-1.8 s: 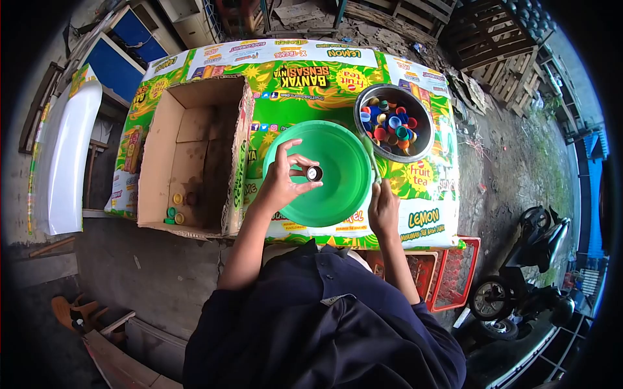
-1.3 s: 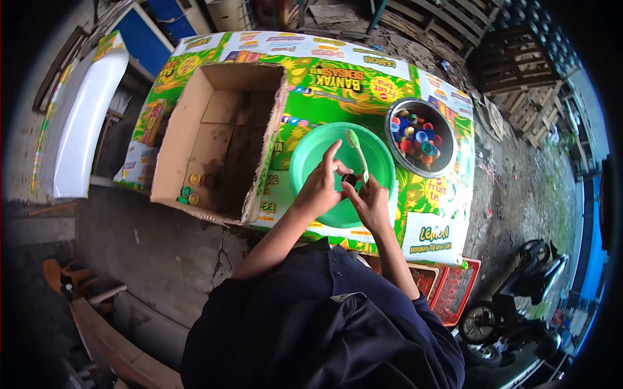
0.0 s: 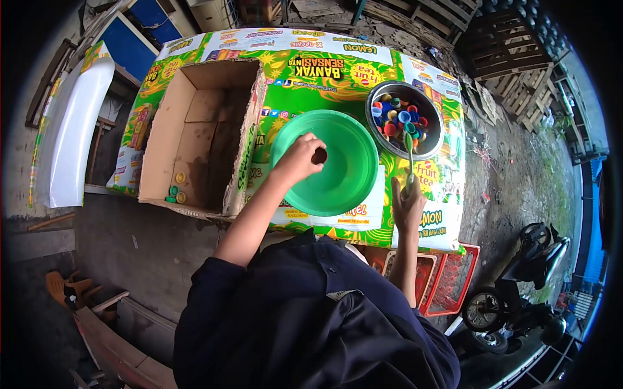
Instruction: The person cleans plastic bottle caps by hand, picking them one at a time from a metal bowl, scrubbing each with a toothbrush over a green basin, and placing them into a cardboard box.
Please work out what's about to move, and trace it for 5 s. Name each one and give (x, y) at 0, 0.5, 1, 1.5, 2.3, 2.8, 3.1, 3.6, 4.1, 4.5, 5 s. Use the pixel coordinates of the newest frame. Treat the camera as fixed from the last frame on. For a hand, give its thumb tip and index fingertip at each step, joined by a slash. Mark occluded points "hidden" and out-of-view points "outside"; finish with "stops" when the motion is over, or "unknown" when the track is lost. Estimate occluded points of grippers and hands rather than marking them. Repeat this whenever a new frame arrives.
green toothbrush: (410, 159) (415, 175) (393, 175) (349, 170) (346, 189) (336, 192) (350, 176) (355, 181) (357, 173) (348, 182) (340, 183)
large brown bottle cap: (318, 156) (326, 162) (325, 161) (324, 167) (325, 171) (327, 170) (328, 173) (329, 166) (331, 166) (321, 166) (321, 172)
left hand: (319, 166)/(322, 148) (323, 170)/(328, 156) (325, 172)/(323, 145) (327, 178)/(302, 127) (330, 179)/(306, 129) (330, 181)/(305, 125) (331, 183)/(308, 126) (331, 179)/(311, 130) (329, 176)/(319, 139) (330, 175)/(315, 134) (332, 189)/(326, 155)
right hand: (394, 180)/(406, 175) (398, 196)/(411, 190) (388, 196)/(396, 182) (353, 192)/(357, 193) (352, 214)/(355, 210) (347, 216)/(351, 210) (357, 201)/(361, 198) (358, 207)/(361, 201) (354, 199)/(354, 202) (355, 206)/(356, 202) (356, 201)/(359, 196)

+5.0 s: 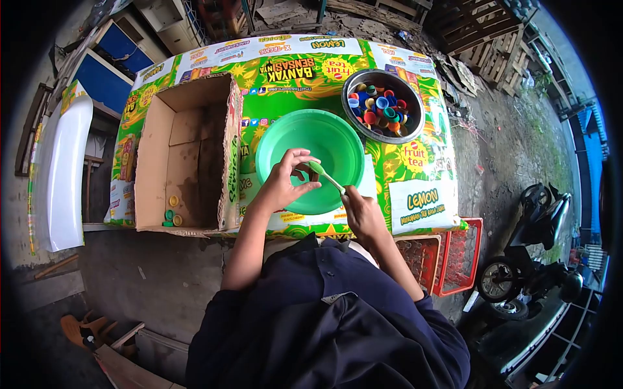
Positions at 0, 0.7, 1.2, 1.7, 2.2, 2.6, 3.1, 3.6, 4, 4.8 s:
green toothbrush: (328, 178) (330, 176) (337, 167) (324, 179) (343, 168) (361, 161) (328, 178) (331, 150) (379, 86) (386, 125)
large brown bottle cap: (307, 170) (307, 169) (307, 165) (310, 159) (303, 143) (308, 159) (311, 160) (314, 170) hidden hidden
yellow bottle cap: (174, 201) (174, 201) (174, 201) (174, 201) (174, 201) (174, 201) (174, 201) (174, 201) (174, 201) (173, 175)
left hand: (321, 186)/(309, 154) (316, 177)/(313, 155) (314, 177)/(309, 153) (309, 173)/(309, 146) (306, 156)/(304, 131) (304, 170)/(307, 151) (312, 171)/(309, 149) (317, 182)/(311, 162) (245, 177)/(231, 155) (183, 173)/(172, 167)
right hand: (347, 194)/(349, 188) (345, 199)/(348, 192) (351, 189)/(352, 186) (341, 199)/(344, 195) (354, 191)/(355, 184) (372, 186)/(372, 179) (343, 199)/(346, 195) (326, 177)/(335, 167) (368, 109)/(382, 110) (373, 152)/(387, 136)

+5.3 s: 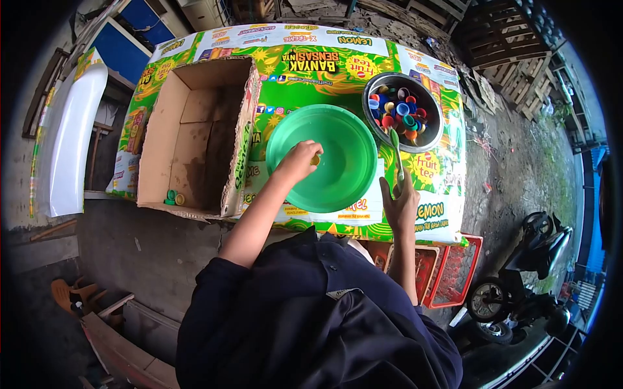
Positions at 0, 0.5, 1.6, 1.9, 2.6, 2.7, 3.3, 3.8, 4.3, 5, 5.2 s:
green toothbrush: (398, 156) (401, 165) (394, 165) (370, 164) (353, 170) (338, 179) (349, 175) (350, 160) (355, 150) (367, 150) (338, 153)
yellow bottle cap: (315, 159) (315, 154) (335, 141) (328, 160) (326, 160) (329, 161) (329, 154) (321, 156) (317, 156) (328, 165) (342, 173)
left hand: (314, 166)/(320, 153) (316, 160)/(319, 149) (335, 154)/(340, 113) (330, 171)/(327, 130) (331, 170)/(313, 131) (332, 172)/(315, 133) (330, 161)/(317, 131) (309, 152)/(325, 152) (306, 147)/(325, 158) (319, 155)/(334, 170) (331, 163)/(343, 181)
right hand: (382, 180)/(398, 168) (384, 187)/(401, 174) (379, 188)/(395, 175) (374, 189)/(377, 192) (358, 194)/(363, 196) (350, 200)/(355, 200) (356, 197)/(358, 203) (354, 184)/(357, 190) (355, 177)/(362, 181) (368, 174)/(374, 177) (336, 183)/(348, 162)

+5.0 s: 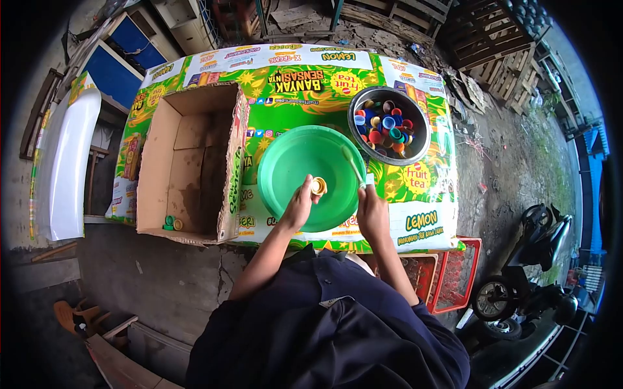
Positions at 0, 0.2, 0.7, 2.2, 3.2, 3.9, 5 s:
green toothbrush: (354, 168) (325, 174) (393, 113) (371, 188) (372, 188) (376, 191) (348, 181)
yellow bottle cap: (317, 186) (331, 193) hidden hidden hidden hidden hidden
green bottle cap: (168, 228) (168, 228) hidden (311, 175) (314, 166) (309, 182) (317, 185)
left hand: (308, 177)/(324, 190) (320, 184)/(333, 200) (173, 190)/(174, 189) (313, 184)/(315, 167) (311, 164)/(315, 157) (315, 185)/(311, 151) (322, 191)/(292, 145)
right hand: (357, 191)/(363, 194) (325, 204)/(335, 182) (381, 133)/(399, 118) (368, 207)/(375, 191) (369, 209)/(376, 193) (370, 213)/(378, 199) (356, 203)/(359, 201)

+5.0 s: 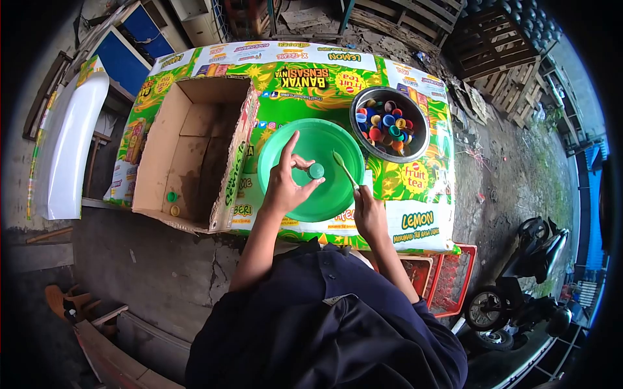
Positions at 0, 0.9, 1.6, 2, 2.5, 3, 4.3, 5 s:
green toothbrush: (347, 172) (332, 175) (327, 178) (324, 185) (340, 155) (383, 97) (380, 179) (369, 183)
green bottle cap: (316, 171) (318, 161) (313, 169) (315, 168) (333, 176) hidden hidden hidden
green bottle cap: (172, 196) (172, 196) (172, 196) (172, 196) (172, 196) (172, 196) (310, 163) (308, 165)
left hand: (321, 179)/(294, 131) (308, 165)/(319, 154) (300, 161)/(319, 171) (301, 160)/(323, 167) (328, 170)/(336, 173) (250, 177)/(265, 176) (307, 179)/(308, 164) (307, 173)/(308, 159)
right hand: (353, 195)/(357, 193) (343, 197)/(346, 195) (340, 200)/(344, 199) (339, 205)/(343, 201) (336, 183)/(344, 172) (376, 119)/(381, 113) (368, 204)/(382, 188) (358, 208)/(372, 193)

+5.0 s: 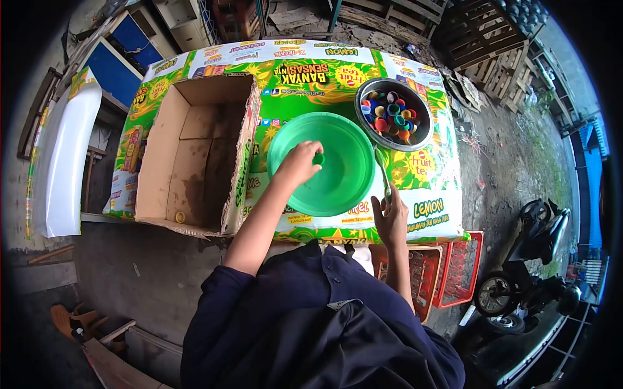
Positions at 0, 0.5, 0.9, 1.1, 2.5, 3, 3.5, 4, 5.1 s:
green toothbrush: (384, 172) (378, 173) (351, 170) (353, 168) (344, 172) (337, 175) (350, 163) (359, 159) (391, 107)
green bottle cap: (318, 159) (315, 156) (324, 159) (325, 163) (332, 156) (316, 166) (316, 167) (317, 166) hidden
left hand: (318, 167)/(318, 153) (322, 167)/(321, 151) (330, 170)/(318, 132) (331, 173)/(315, 132) (325, 159)/(335, 153) (304, 156)/(322, 168) (306, 157)/(324, 172) (307, 156)/(326, 169) (190, 213)/(180, 212)
right hand: (374, 198)/(387, 182) (368, 199)/(380, 181) (359, 195)/(359, 187) (360, 190)/(362, 188) (353, 194)/(356, 191) (346, 196)/(350, 194) (351, 190)/(355, 189) (359, 185)/(363, 185) (379, 132)/(394, 116)

